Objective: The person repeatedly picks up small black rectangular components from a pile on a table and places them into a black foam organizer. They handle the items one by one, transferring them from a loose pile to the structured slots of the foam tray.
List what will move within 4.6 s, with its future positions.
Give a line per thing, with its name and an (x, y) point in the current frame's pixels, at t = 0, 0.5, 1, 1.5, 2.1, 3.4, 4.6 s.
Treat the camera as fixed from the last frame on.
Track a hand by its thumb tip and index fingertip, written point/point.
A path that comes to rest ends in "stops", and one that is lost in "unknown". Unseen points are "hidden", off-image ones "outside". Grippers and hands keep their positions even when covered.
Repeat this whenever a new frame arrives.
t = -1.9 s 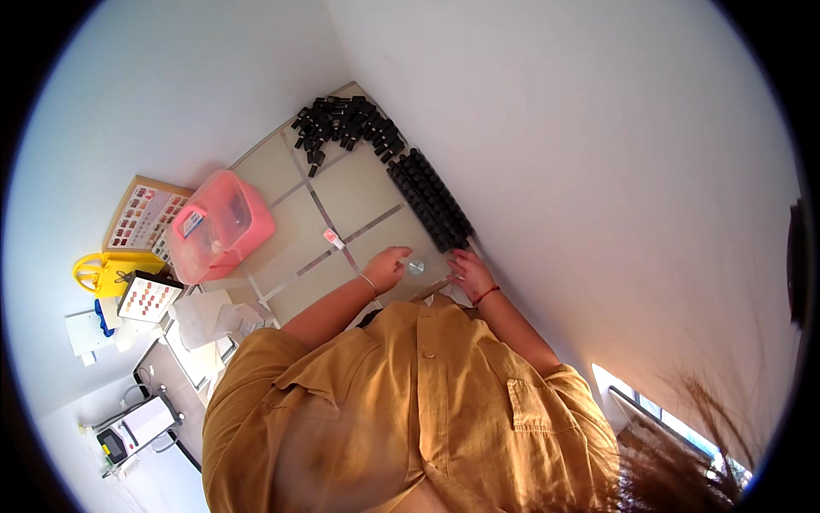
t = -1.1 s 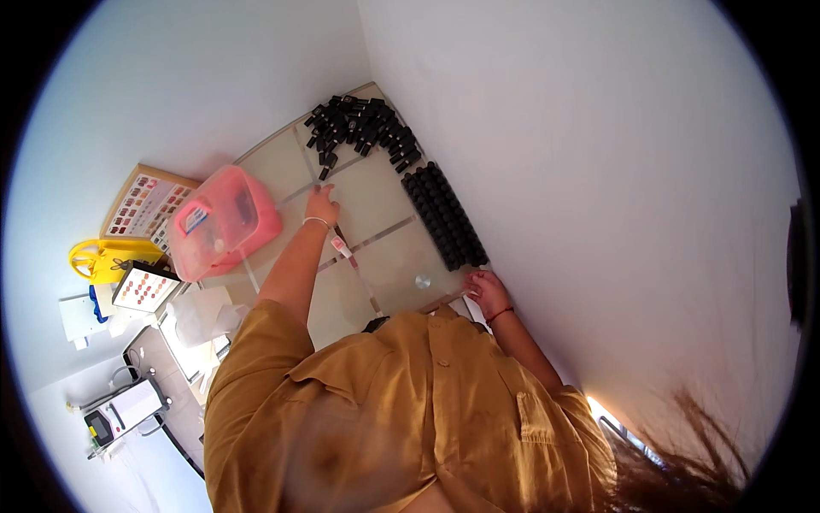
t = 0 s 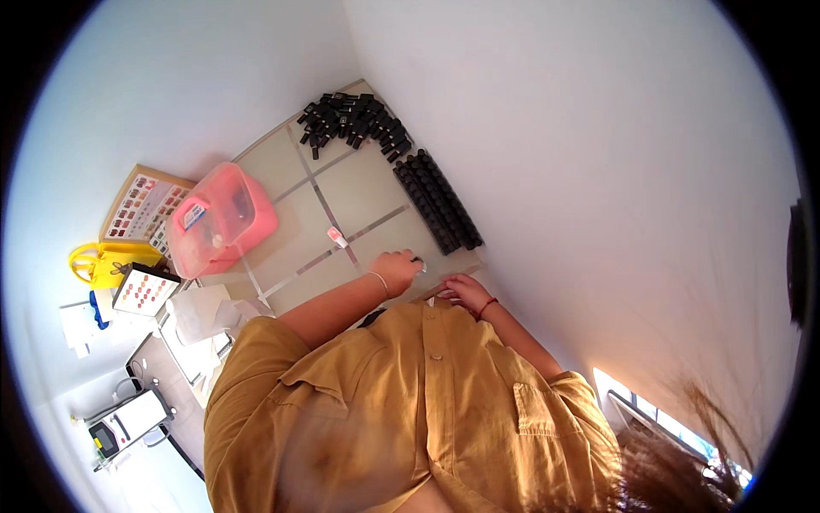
small black bottle: (418, 262) (443, 267) (445, 263) (456, 254) (460, 253) (460, 253) hidden
small black bottle: hidden hidden hidden hidden (394, 155) (367, 204) (423, 264)
left hand: (408, 273)/(412, 270) (434, 277)/(445, 262) (433, 280)/(436, 265) (451, 275)/(459, 265) (404, 250)/(403, 255) (362, 230)/(365, 221) (407, 271)/(421, 251)
right hand: (449, 282)/(444, 281) (449, 287)/(446, 278) (449, 282)/(447, 269) (461, 271)/(459, 259) (468, 265)/(466, 258) (461, 271)/(464, 260) (432, 290)/(430, 268)

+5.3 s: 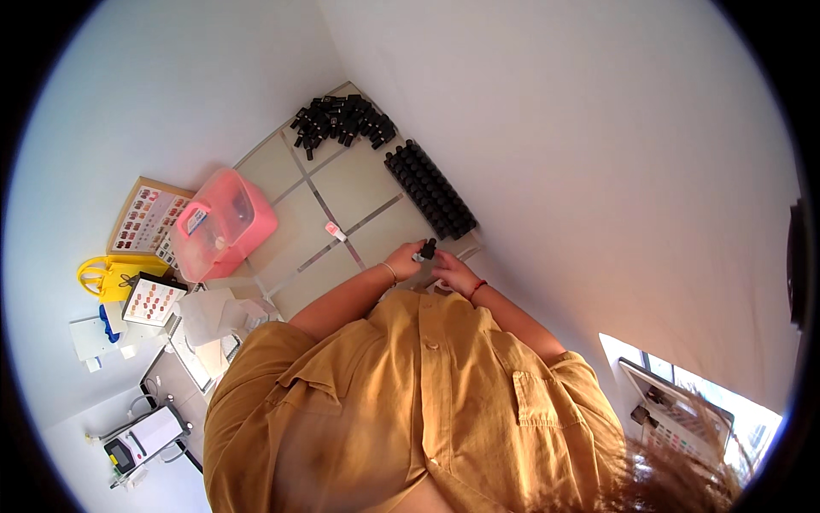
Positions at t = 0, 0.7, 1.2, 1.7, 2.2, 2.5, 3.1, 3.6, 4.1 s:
small black bottle: (428, 248) (440, 254) (445, 245) (448, 243) hidden hidden hidden hidden hidden
small black bottle: hidden hidden hidden (383, 141) (383, 141) (378, 142) (372, 164) (414, 247) (439, 259)
left hand: (420, 262)/(428, 243) (426, 270)/(432, 262) (432, 267)/(438, 245) (432, 265)/(436, 253) (370, 176)/(375, 161) (375, 169)/(381, 152) (371, 183)/(371, 177) (402, 242)/(402, 236) (437, 264)/(438, 257)
right hand: (435, 272)/(434, 251) (443, 274)/(444, 259) (445, 267)/(448, 250) (450, 263)/(451, 248) (451, 277)/(454, 259) (458, 281)/(453, 263) (455, 283)/(453, 261) (448, 273)/(451, 260) (451, 269)/(449, 267)

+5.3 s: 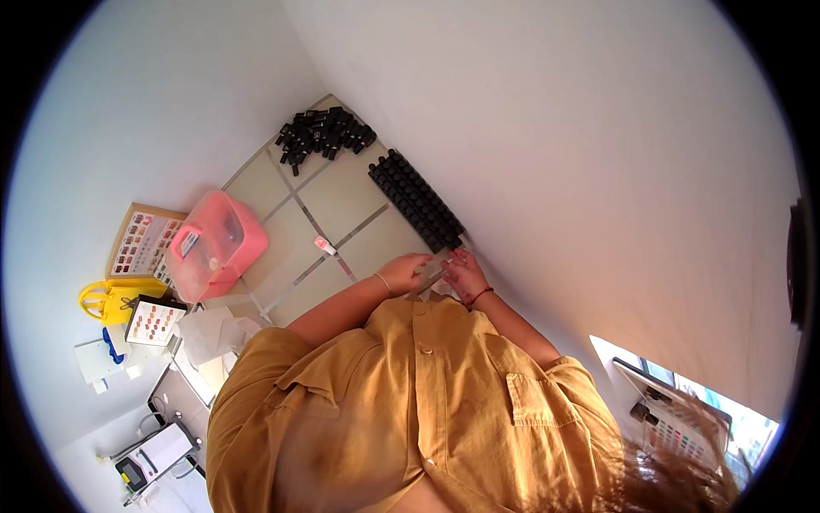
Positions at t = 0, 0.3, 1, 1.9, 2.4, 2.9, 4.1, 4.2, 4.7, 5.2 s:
small black bottle: (332, 154) (332, 154) (332, 154) (340, 173) (389, 248) (429, 271) (446, 253) (446, 253) (444, 253) (452, 248)
left hand: (421, 274)/(431, 258) (398, 268)/(405, 253) (339, 194)/(339, 179) (343, 190)/(341, 183) (380, 248)/(379, 243) (426, 273)/(426, 267) (318, 500)/(326, 498) (328, 490)/(316, 462) (337, 484)/(314, 467) (328, 483)/(315, 461)
right hand: (451, 264)/(455, 251) (454, 258)/(459, 245) (462, 254)/(464, 249) (465, 260)/(464, 254) (445, 281)/(441, 278) (437, 284)/(434, 275) (444, 268)/(441, 264) (444, 268)/(442, 264) (447, 258)/(451, 250) (454, 252)/(457, 244)

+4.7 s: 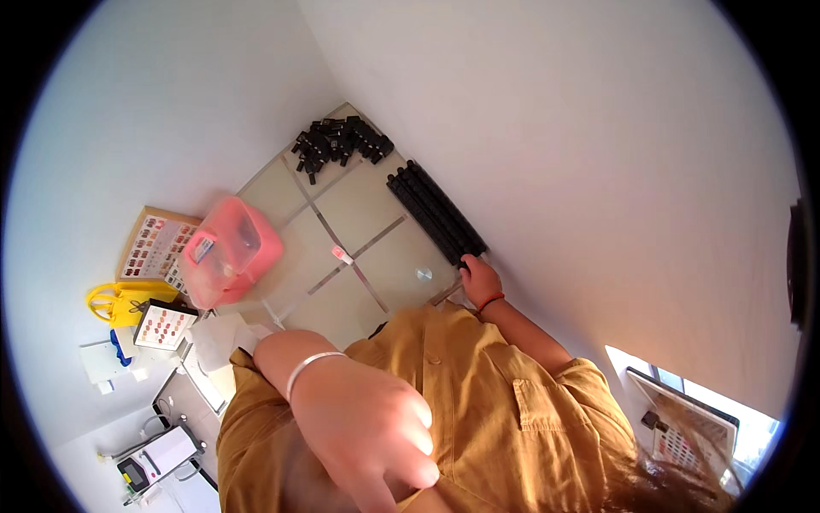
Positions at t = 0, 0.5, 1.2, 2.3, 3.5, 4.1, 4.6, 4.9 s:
small black bottle: hidden (375, 154) (375, 154) (375, 205) (460, 272) (471, 268) hidden hidden
left hand: (376, 494)/(352, 479) (367, 494)/(354, 472) (394, 181)/(394, 179) (369, 204)/(365, 197) (452, 296)/(462, 286) (450, 293)/(460, 278) (450, 291)/(458, 276) (452, 280)/(459, 271)
right hand: (465, 270)/(468, 261) (471, 264)/(474, 256) (477, 267)/(479, 258) (481, 277)/(480, 270) (460, 277)/(465, 269) (473, 278)/(473, 266) (477, 268)/(477, 254) (477, 264)/(473, 251)

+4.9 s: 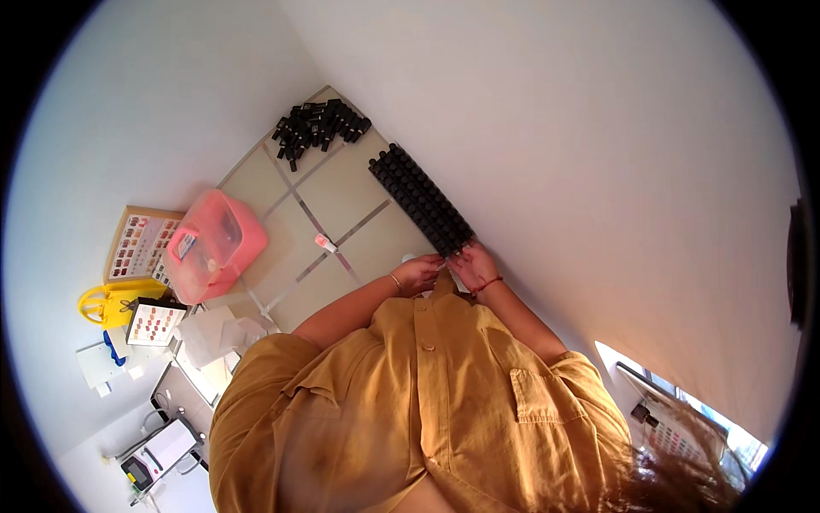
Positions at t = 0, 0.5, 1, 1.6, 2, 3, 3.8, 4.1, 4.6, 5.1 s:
small black bottle: (292, 163) (292, 163) (292, 163) (292, 163) (292, 163) (328, 214) (442, 255) (446, 249) (446, 246) (449, 237)
black organizer block with rows of bottles: (420, 200) (421, 198) (416, 193) (407, 184) stops
left hand: (438, 266)/(445, 256) (438, 265)/(448, 256) (432, 263)/(441, 252) (423, 248)/(429, 243) (318, 196)/(317, 187) (325, 210)/(320, 204) (424, 269)/(423, 257) (430, 263)/(432, 255) (434, 263)/(442, 253) (444, 258)/(448, 249)
right hand: (464, 249)/(459, 235) (467, 246)/(460, 237) (463, 243)/(457, 233) (455, 234)/(449, 221) (458, 243)/(456, 238) (442, 261)/(439, 261) (441, 258)/(446, 249) (447, 253)/(453, 246) (451, 252)/(454, 245) (448, 264)/(446, 245)

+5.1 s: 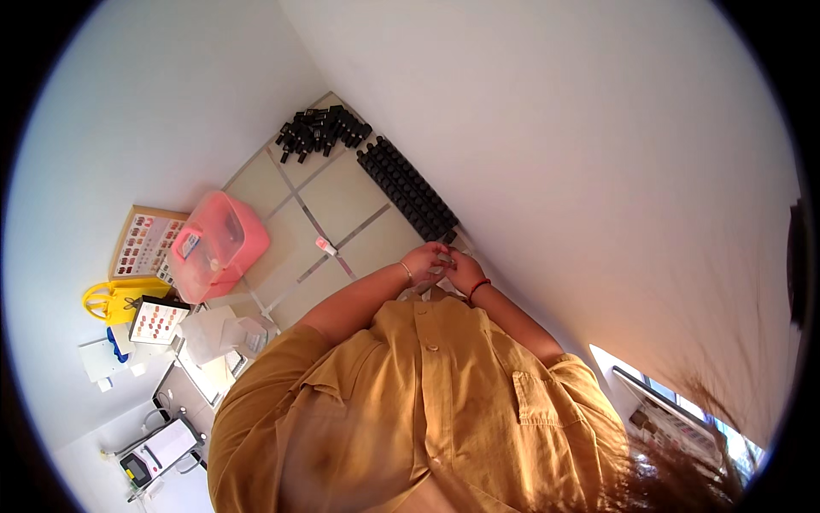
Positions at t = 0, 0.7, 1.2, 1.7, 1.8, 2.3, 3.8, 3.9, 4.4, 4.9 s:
small black bottle: (327, 150) (327, 150) (327, 150) (329, 149) (331, 147) (335, 191) (444, 253) (446, 250) (448, 242) (447, 237)
left hand: (443, 261)/(447, 253) (376, 254)/(378, 248) (330, 185)/(328, 170) (332, 175)/(334, 160) (333, 178)/(337, 164) (339, 220)/(344, 205) (441, 277)/(453, 259) stops
right hand: (447, 268)/(446, 249) (453, 257)/(454, 240) (453, 273)/(455, 255) (452, 281)/(457, 259) (453, 281)/(457, 259) (451, 283)/(455, 258) (439, 274)/(438, 265) (441, 271)/(441, 260) (448, 262)/(452, 249) (452, 258)/(454, 241)

